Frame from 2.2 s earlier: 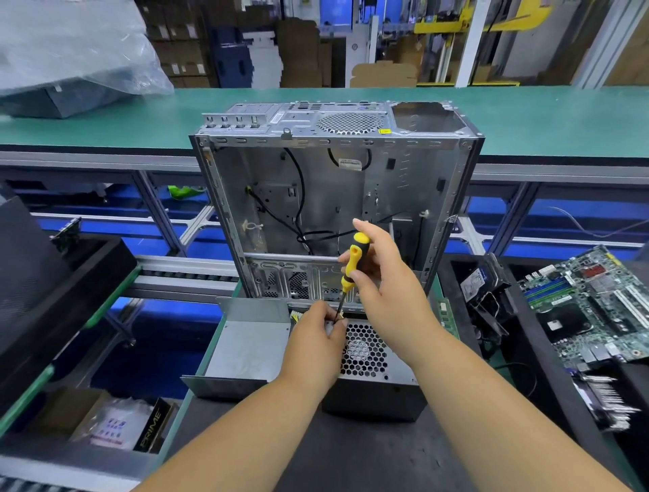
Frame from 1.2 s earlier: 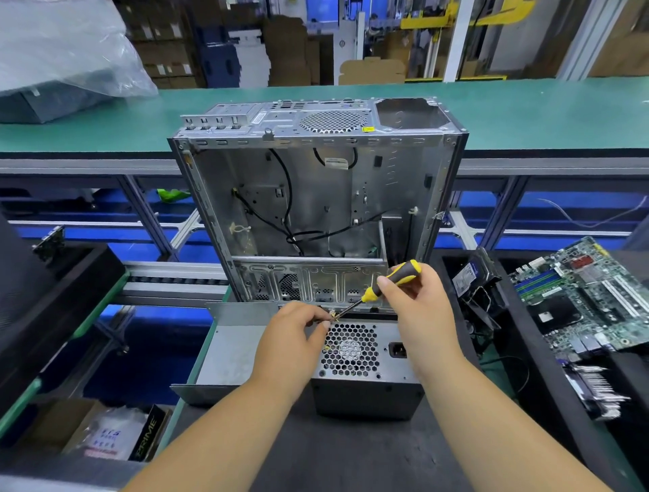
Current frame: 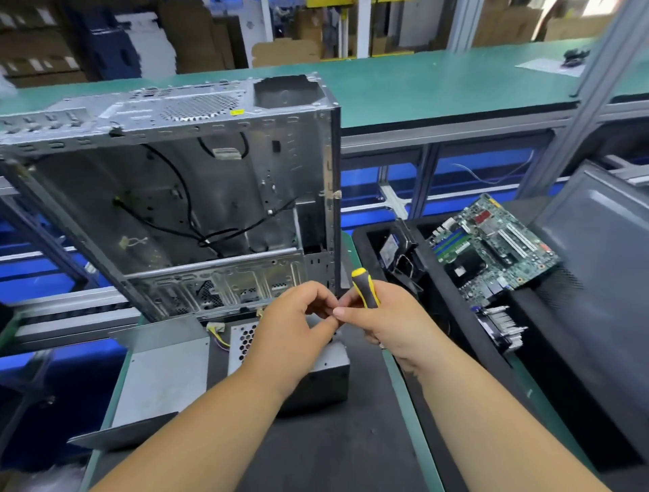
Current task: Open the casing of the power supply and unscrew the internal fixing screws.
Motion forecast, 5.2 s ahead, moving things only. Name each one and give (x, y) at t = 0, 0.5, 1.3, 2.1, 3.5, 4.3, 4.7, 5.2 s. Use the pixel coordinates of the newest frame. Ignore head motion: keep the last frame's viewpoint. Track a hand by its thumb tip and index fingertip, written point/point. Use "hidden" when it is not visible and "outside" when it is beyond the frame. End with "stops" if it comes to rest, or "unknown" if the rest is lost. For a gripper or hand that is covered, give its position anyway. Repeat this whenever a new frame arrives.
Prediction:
yellow and black screwdriver: (366, 291) (450, 327) (398, 277) (245, 320) (206, 342) stops
left hand: (339, 317)/(337, 311) (343, 317)/(346, 312) (307, 317)/(312, 317) (254, 383)/(242, 368) (247, 385)/(234, 382) (248, 383)/(237, 378) (248, 383)/(237, 378) (228, 355)/(227, 372)
right hand: (333, 312)/(340, 313) (440, 344)/(445, 346) (382, 281)/(375, 279) (236, 315)/(226, 303) (217, 290)/(211, 306) (217, 282)/(213, 305) (234, 267)/(194, 309) (212, 282)/(210, 303)

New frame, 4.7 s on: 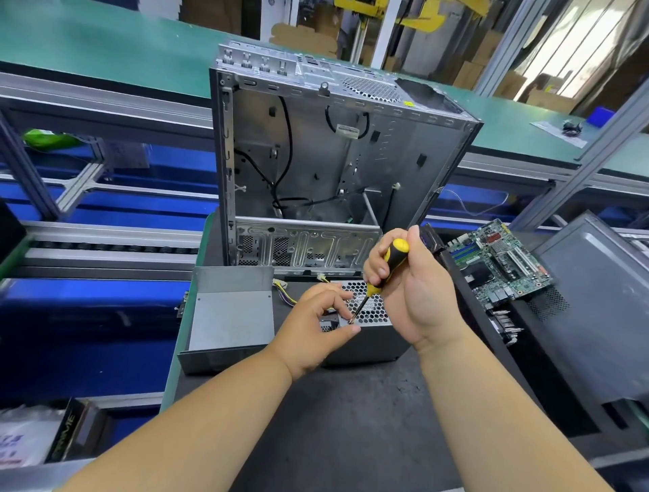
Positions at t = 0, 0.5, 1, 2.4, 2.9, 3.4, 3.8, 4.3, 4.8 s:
left hand: (356, 326)/(348, 321) (333, 303)/(332, 316) (351, 312)/(348, 322) (351, 312)/(343, 317) (350, 311)/(344, 319) (351, 311)/(343, 317) (352, 309)/(341, 316) (353, 311)/(343, 318) (344, 322)/(334, 306)
right hand: (408, 226)/(381, 251) (395, 233)/(388, 249) (406, 229)/(386, 246) (393, 231)/(384, 250) (407, 224)/(371, 246) (405, 225)/(372, 247) (399, 230)/(383, 248) (401, 222)/(371, 245) (399, 228)/(387, 244)

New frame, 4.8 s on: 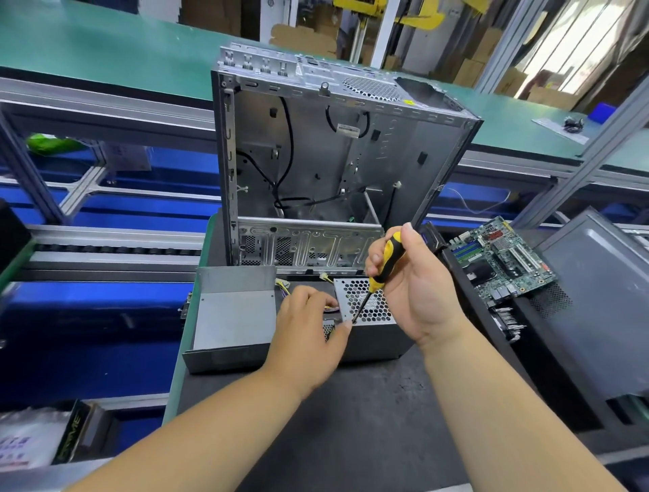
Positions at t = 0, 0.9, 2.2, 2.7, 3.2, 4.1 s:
left hand: (347, 321)/(336, 305) (354, 321)/(358, 318) stops
right hand: (400, 226)/(388, 243) (382, 227)/(369, 244) (388, 224)/(383, 247) (398, 215)/(379, 248) (389, 215)/(371, 246) (392, 226)/(383, 245)

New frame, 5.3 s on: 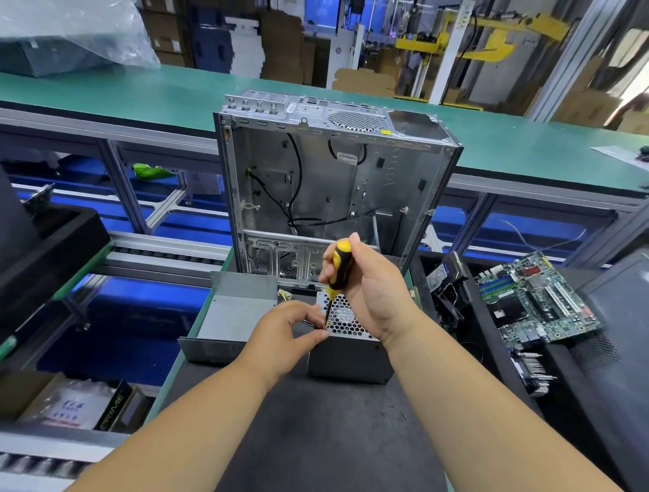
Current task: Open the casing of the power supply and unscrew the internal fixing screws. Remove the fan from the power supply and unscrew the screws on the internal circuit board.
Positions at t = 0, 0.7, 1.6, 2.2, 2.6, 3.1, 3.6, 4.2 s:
yellow and black screwdriver: (337, 280) (340, 281) (383, 279) (533, 330) (583, 400) (552, 428) (555, 431) hidden
left hand: (325, 335)/(323, 329) (327, 332)/(325, 329) (317, 304)/(318, 307) (480, 364)/(489, 365) (510, 404)/(515, 405) (501, 399)/(512, 400) (495, 382)/(512, 382) (342, 299)/(336, 281)
right hand: (348, 235)/(327, 258) (359, 238)/(328, 265) (386, 265)/(398, 270) (527, 342)/(525, 334) (560, 412)/(566, 401) (539, 440)/(545, 429) (533, 414)/(547, 412) (424, 327)/(423, 330)

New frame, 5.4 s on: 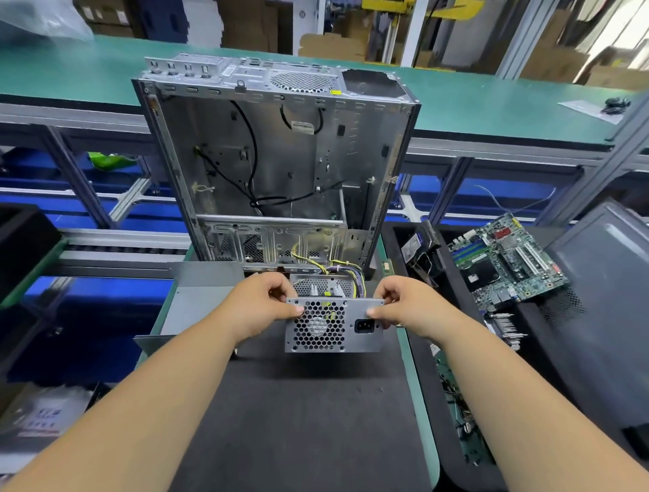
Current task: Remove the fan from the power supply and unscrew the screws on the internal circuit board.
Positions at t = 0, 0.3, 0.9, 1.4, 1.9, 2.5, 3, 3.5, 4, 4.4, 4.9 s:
grey power supply unit: (334, 317) (332, 334) (328, 344) stops
small black cooling fan: hidden (307, 355) (307, 355) (305, 361) (313, 357) (314, 356) (312, 356) (326, 329) (342, 311) (346, 312) (351, 312)
left hand: (301, 311)/(292, 304) (297, 364)/(290, 346) (290, 346)/(285, 346) (290, 349)/(291, 351) (290, 346)/(294, 352) (287, 344)/(293, 350) (289, 341)/(293, 347) (312, 328)/(304, 313) (316, 315)/(310, 299) (335, 326)/(311, 282) (353, 344)/(333, 279)
right hand: (369, 314)/(379, 307) (371, 363)/(381, 353) (345, 351)/(341, 349) (327, 353)/(324, 355) (329, 351)/(323, 351) (325, 349)/(321, 350) (323, 348)/(324, 351) (347, 318)/(345, 318) (364, 321)/(356, 315) (376, 323)/(371, 326) (369, 375)/(369, 371)

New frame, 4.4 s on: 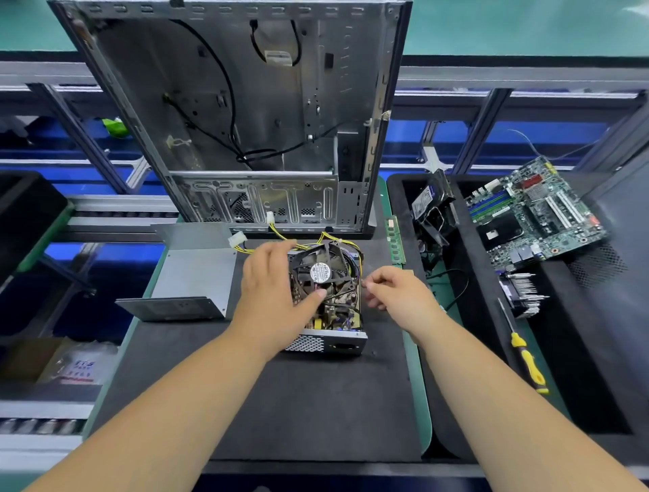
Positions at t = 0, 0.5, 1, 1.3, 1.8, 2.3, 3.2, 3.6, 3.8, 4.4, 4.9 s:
left hand: (320, 288)/(293, 241) (341, 307)/(319, 237) (345, 309)/(321, 238) (346, 305)/(321, 239) (345, 304)/(320, 239) (344, 303)/(320, 239) (344, 302)/(320, 238) stops
right hand: (370, 285)/(364, 288) (362, 338)/(360, 335) (361, 335)/(353, 329) (362, 332)/(355, 328) (360, 333)/(356, 328) (359, 332)/(355, 328) (361, 333)/(356, 329) (360, 332)/(354, 329) (359, 330)/(356, 325) stops

